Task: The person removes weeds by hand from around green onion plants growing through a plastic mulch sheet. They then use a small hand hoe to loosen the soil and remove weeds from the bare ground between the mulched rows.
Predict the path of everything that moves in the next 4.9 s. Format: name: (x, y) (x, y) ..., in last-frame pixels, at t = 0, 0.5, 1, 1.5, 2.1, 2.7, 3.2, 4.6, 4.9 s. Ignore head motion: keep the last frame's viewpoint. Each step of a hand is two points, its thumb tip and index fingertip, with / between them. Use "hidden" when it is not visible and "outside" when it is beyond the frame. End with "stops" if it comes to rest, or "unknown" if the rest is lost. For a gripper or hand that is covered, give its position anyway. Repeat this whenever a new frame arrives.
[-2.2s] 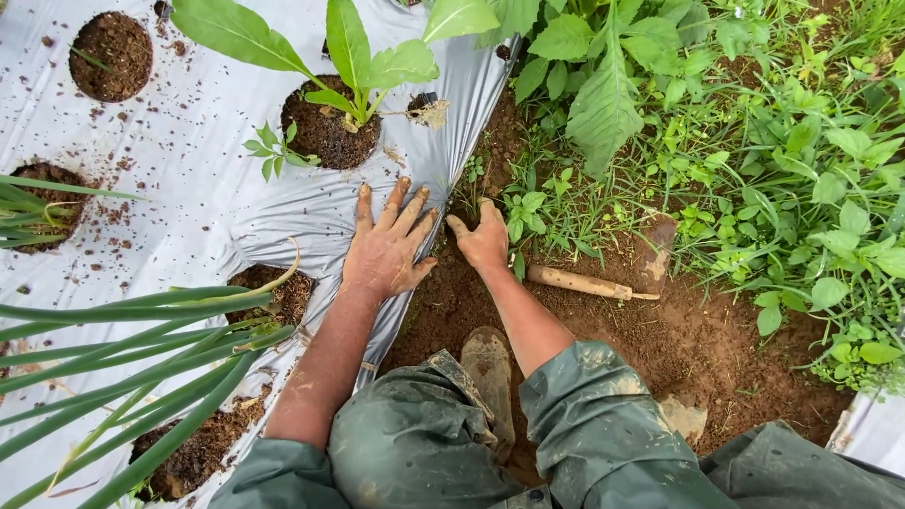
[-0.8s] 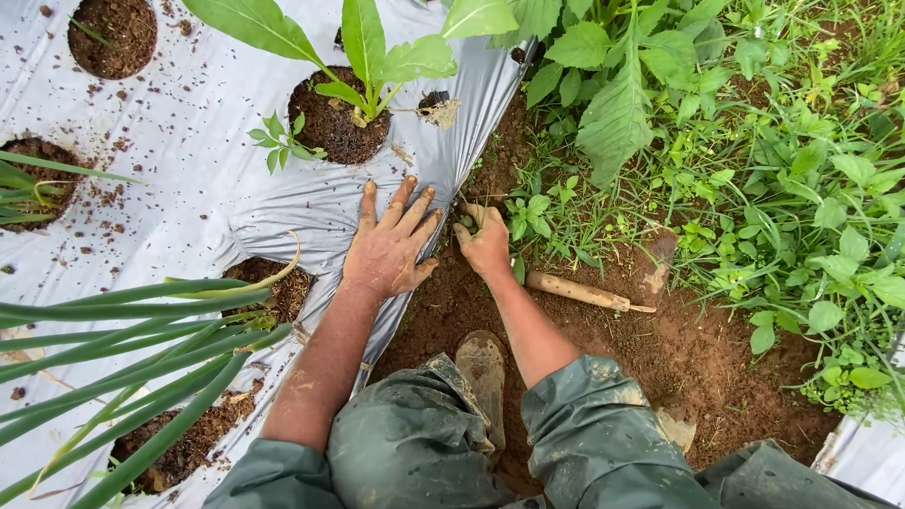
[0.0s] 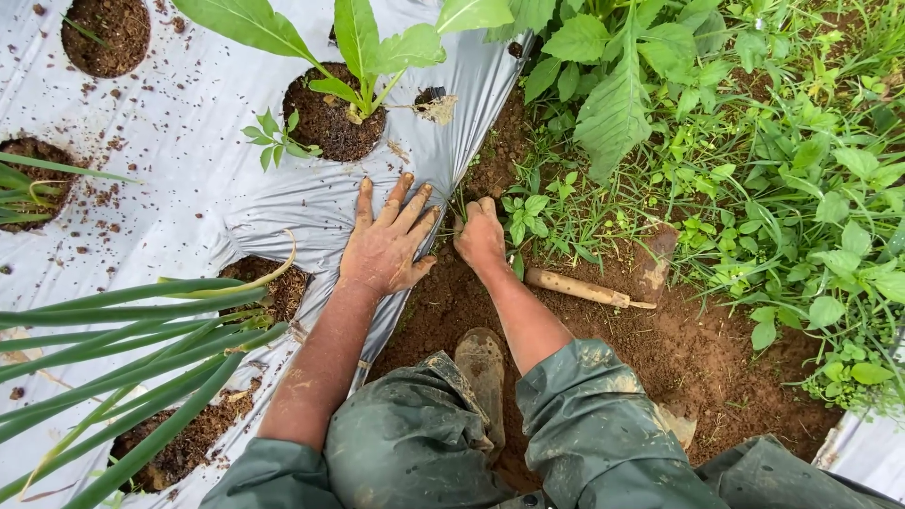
bunch of green weeds: (464, 212) (493, 191) (477, 213) (509, 218) (528, 152) (557, 148) (512, 180) (452, 242) (477, 290)
left hand: (431, 261)/(435, 210) (431, 262)/(434, 212) (430, 261)/(433, 212) (430, 258)/(435, 210) (430, 259)/(434, 209) (430, 257)/(434, 208) (430, 257)/(434, 208) (418, 237)/(430, 208) (436, 250)/(432, 206)
right hand: (459, 223)/(467, 226) (481, 182)/(489, 174) (463, 207)/(464, 207) (503, 218)/(501, 214) (511, 156)/(509, 157) (539, 157)/(546, 149) (497, 180)/(497, 172) (429, 249)/(439, 239) (447, 293)/(458, 284)

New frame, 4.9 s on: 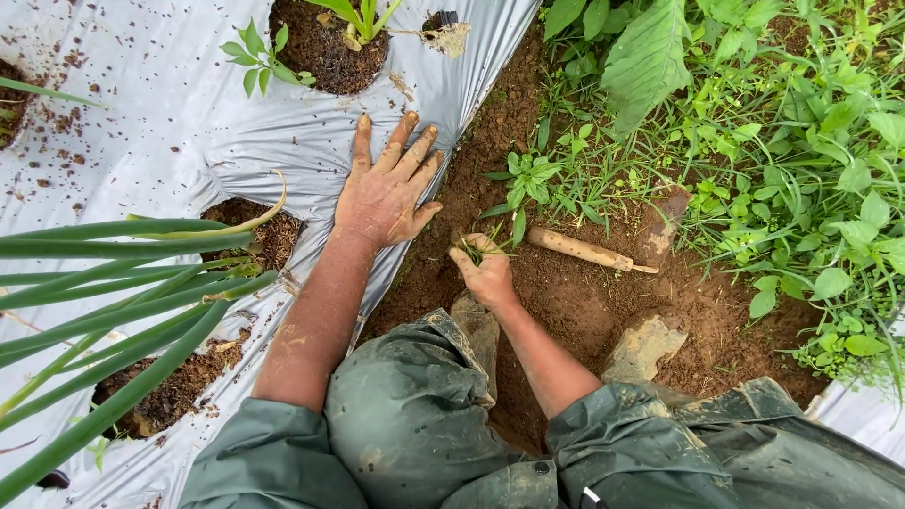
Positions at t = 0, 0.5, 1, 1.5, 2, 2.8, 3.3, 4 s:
bunch of green weeds: (478, 249) (479, 215) (515, 177) (505, 180) (512, 181) (503, 203) (499, 207) (513, 226)
right hand: (447, 251)/(459, 241) (487, 218)/(484, 200) (530, 186)/(527, 189) (518, 189)/(518, 177) (521, 197)/(527, 197) (516, 215)/(523, 219) (512, 214)/(511, 216) (489, 226)/(486, 245)

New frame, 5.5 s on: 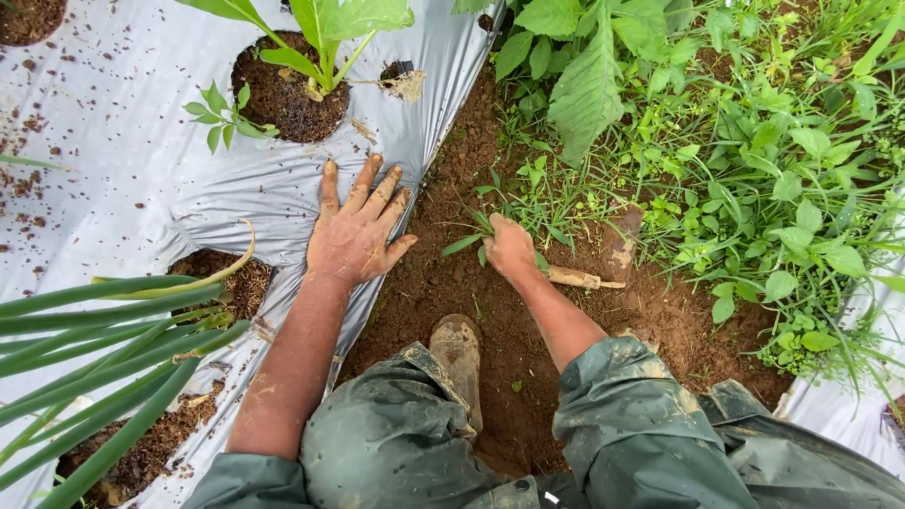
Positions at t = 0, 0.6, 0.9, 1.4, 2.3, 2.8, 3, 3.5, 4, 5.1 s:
bunch of green weeds: (481, 232) (481, 210) (443, 263) (506, 224) (497, 253) (494, 235) (516, 212) (526, 256) (535, 248) (483, 280)
right hand: (484, 248)/(490, 240) (478, 222)/(487, 219) (452, 276)/(456, 269) (524, 224)/(522, 216) (506, 243)/(520, 258) (495, 242)/(481, 229) (523, 197)/(538, 195) (524, 277)/(543, 275) (529, 250)/(534, 237) (479, 303)/(484, 294)

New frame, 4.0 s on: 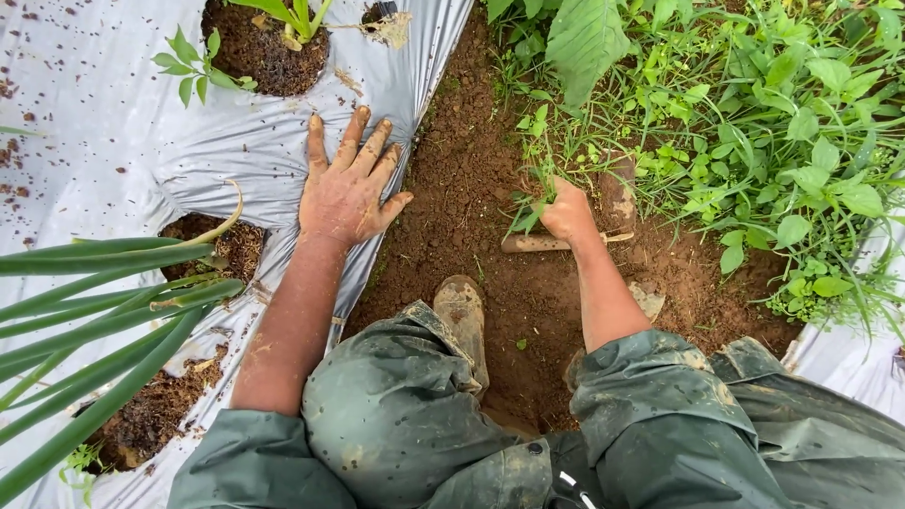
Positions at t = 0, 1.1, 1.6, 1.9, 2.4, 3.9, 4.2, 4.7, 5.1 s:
bunch of green weeds: (537, 202) (486, 240) (515, 202) (502, 211) (489, 175) (512, 132) (503, 118) (494, 106) (514, 140)
left hand: (413, 194)/(397, 147) (416, 192)/(397, 145) (412, 194)/(397, 145) (414, 192)/(399, 144) (415, 193)/(398, 143) (415, 188)/(399, 139) (420, 185)/(403, 136) stops
right hand: (531, 204)/(536, 190) (483, 264)/(487, 254) (513, 220)/(514, 187) (502, 234)/(498, 224) (473, 188)/(494, 179) (512, 120)/(539, 136) (492, 114)/(519, 115) (495, 120)/(497, 133) (529, 108)/(530, 124)

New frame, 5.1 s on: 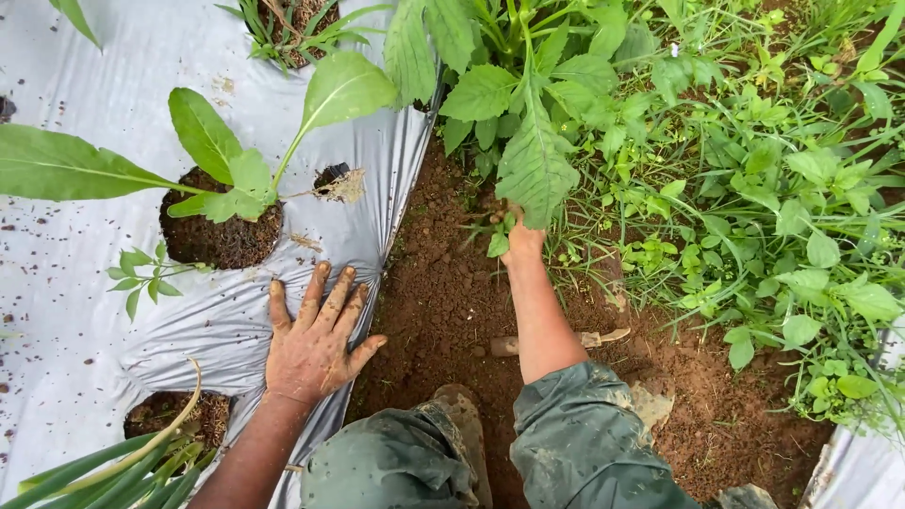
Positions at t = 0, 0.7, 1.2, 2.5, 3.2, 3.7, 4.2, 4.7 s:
bunch of green weeds: (501, 230) (501, 241) (480, 206) (361, 393) outside outside hidden hidden
left hand: (386, 329)/(365, 283) (387, 331)/(365, 282) (385, 333)/(364, 283) (419, 470)/(323, 380) outside outside outside outside
right hand: (512, 201)/(516, 212) (483, 185)/(492, 209) (495, 192)/(498, 188) (302, 440)/(317, 370) outside outside outside (608, 403)/(608, 399)

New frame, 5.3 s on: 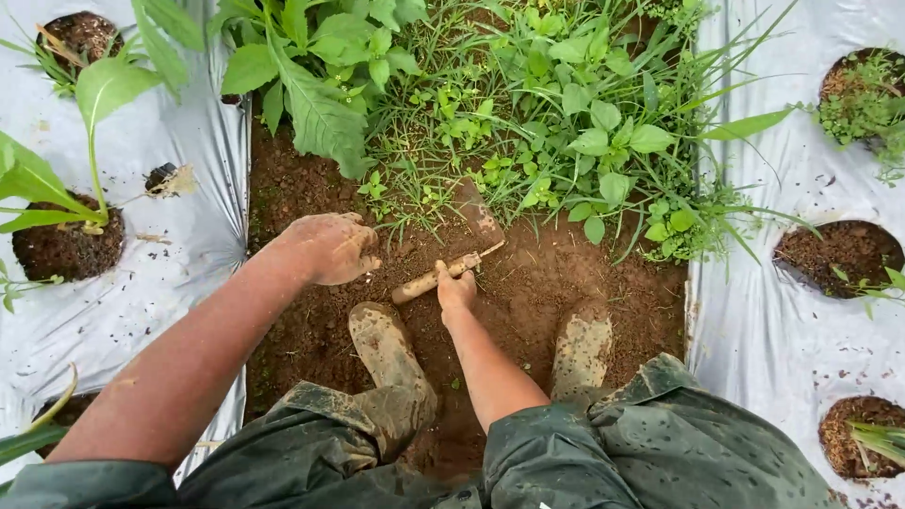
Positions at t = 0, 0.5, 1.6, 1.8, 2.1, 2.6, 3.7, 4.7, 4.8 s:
small hand hoe with wooden handle: (464, 264) (573, 325) (554, 261) (554, 264) (563, 265) (547, 261) (549, 296) (574, 311) (573, 313)
left hand: (387, 253)/(373, 237) (435, 284)/(430, 268) (418, 302)/(414, 305) (421, 306)/(413, 306) (424, 310)/(414, 307) (423, 305)/(413, 307) (438, 287)/(461, 261) (440, 265)/(473, 261) (468, 284)/(504, 287)
right hand: (438, 259)/(454, 272) (547, 308)/(564, 328) (532, 265)/(544, 272) (533, 263)/(545, 271) (538, 264)/(548, 271) (517, 263)/(529, 269) (518, 303)/(523, 307) (544, 311)/(548, 313) (541, 314)/(548, 317)

